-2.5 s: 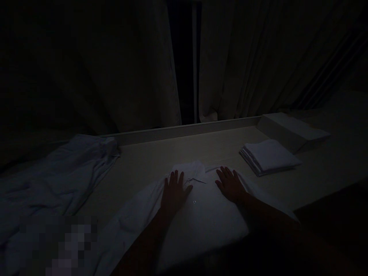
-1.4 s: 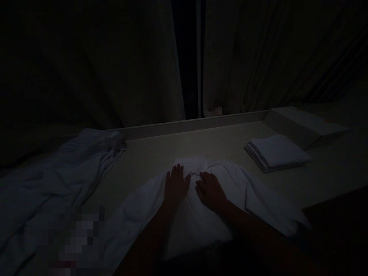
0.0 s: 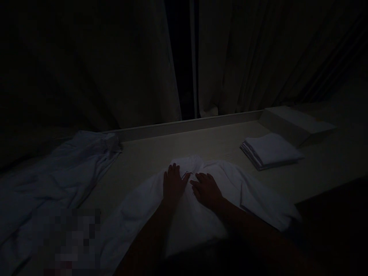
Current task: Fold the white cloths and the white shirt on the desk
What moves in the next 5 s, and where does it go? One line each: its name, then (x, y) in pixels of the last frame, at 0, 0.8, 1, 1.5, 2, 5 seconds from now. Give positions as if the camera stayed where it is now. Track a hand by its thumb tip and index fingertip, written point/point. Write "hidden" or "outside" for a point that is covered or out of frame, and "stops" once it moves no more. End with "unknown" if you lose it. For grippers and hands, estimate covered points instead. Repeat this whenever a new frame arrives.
white collared shirt: (193, 209) (189, 245) (189, 245) (189, 245) (189, 245) outside
left hand: (188, 175)/(180, 167) (160, 228)/(158, 209) (160, 227)/(157, 209) (163, 234)/(161, 214) (179, 226)/(178, 207) outside
right hand: (195, 189)/(191, 182) (197, 194)/(195, 182) (216, 206)/(215, 190) (229, 210)/(227, 193) (217, 205)/(214, 194) (144, 215)/(146, 203)

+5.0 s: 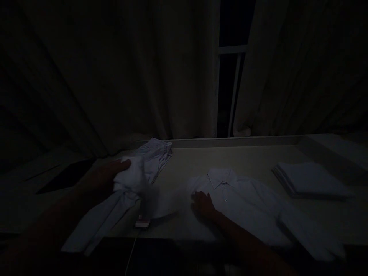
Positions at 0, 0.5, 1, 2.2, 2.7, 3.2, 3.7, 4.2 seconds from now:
white collared shirt: (229, 212) (228, 216) (225, 215) (222, 215) (229, 210) (227, 211) (223, 210) (220, 210)
left hand: (140, 161)/(139, 166) (249, 216)/(247, 207) (209, 243)/(213, 231) (195, 212)/(194, 205) (202, 208)/(203, 205) (188, 210)/(187, 206) (181, 211)/(183, 207) (178, 211)/(180, 209)
right hand: (192, 202)/(192, 194) (255, 185)/(243, 190) (242, 184)/(241, 184) (245, 215)/(250, 203) (258, 189)/(259, 186) (260, 196)/(259, 192) (191, 180)/(192, 177) (186, 177)/(187, 175)

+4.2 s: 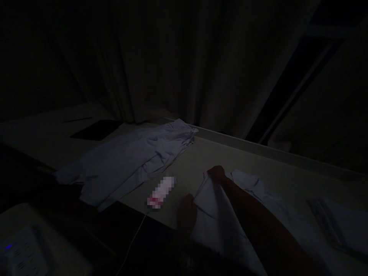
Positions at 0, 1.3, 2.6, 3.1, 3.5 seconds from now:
white collared shirt: (241, 225) (241, 226) (234, 224) (246, 223) (246, 223)
left hand: (192, 205)/(195, 203) (190, 206)/(193, 199) (197, 205)/(200, 199) (218, 218)/(220, 201) (219, 209)/(220, 193)
right hand: (206, 172)/(207, 170) (201, 172)/(201, 168) (256, 215)/(255, 203) (277, 225)/(275, 212) (290, 217)/(284, 207)

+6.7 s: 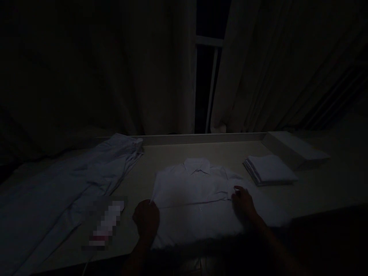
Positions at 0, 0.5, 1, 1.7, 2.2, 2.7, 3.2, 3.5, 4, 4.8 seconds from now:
left hand: (153, 203)/(151, 203) (153, 202)/(151, 203) (153, 202)/(151, 203) (152, 203)/(151, 203) (153, 204)/(154, 199) (150, 204)/(151, 201) (156, 198)/(157, 191) (169, 187)/(161, 178) (166, 187)/(156, 179) (187, 177)/(186, 175)

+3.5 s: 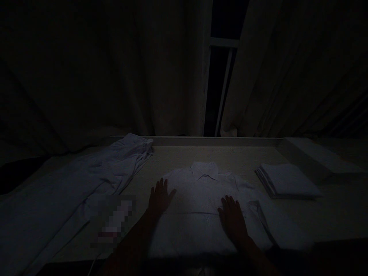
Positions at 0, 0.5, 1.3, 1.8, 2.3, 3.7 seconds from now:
left hand: (176, 190)/(169, 180) (173, 189)/(163, 180) (194, 181)/(194, 179) (191, 181)/(189, 176) (165, 206)/(161, 193) (247, 213)/(246, 198)
right hand: (220, 210)/(221, 200) (234, 205)/(235, 197) (242, 206)/(240, 200) (240, 204)/(240, 199) (235, 205)/(236, 198) (278, 202)/(278, 200)

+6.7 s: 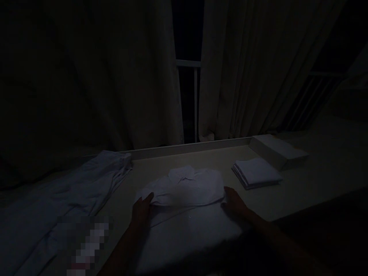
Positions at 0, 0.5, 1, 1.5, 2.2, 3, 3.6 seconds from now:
white collared shirt: (187, 213) (185, 215) (184, 216) (185, 214) (187, 207) (190, 206) (187, 214)
left hand: (155, 195)/(153, 195) (149, 224)/(143, 216) (141, 209)/(139, 216) (140, 208)/(139, 212) (212, 176)/(214, 172) (217, 178)/(217, 172) (160, 213)/(156, 201)
right hand: (224, 203)/(224, 189) (226, 196)/(223, 190) (227, 198)/(226, 194) (227, 197)/(226, 194) (228, 195)/(227, 194) (234, 193)/(232, 190) (209, 193)/(213, 183)

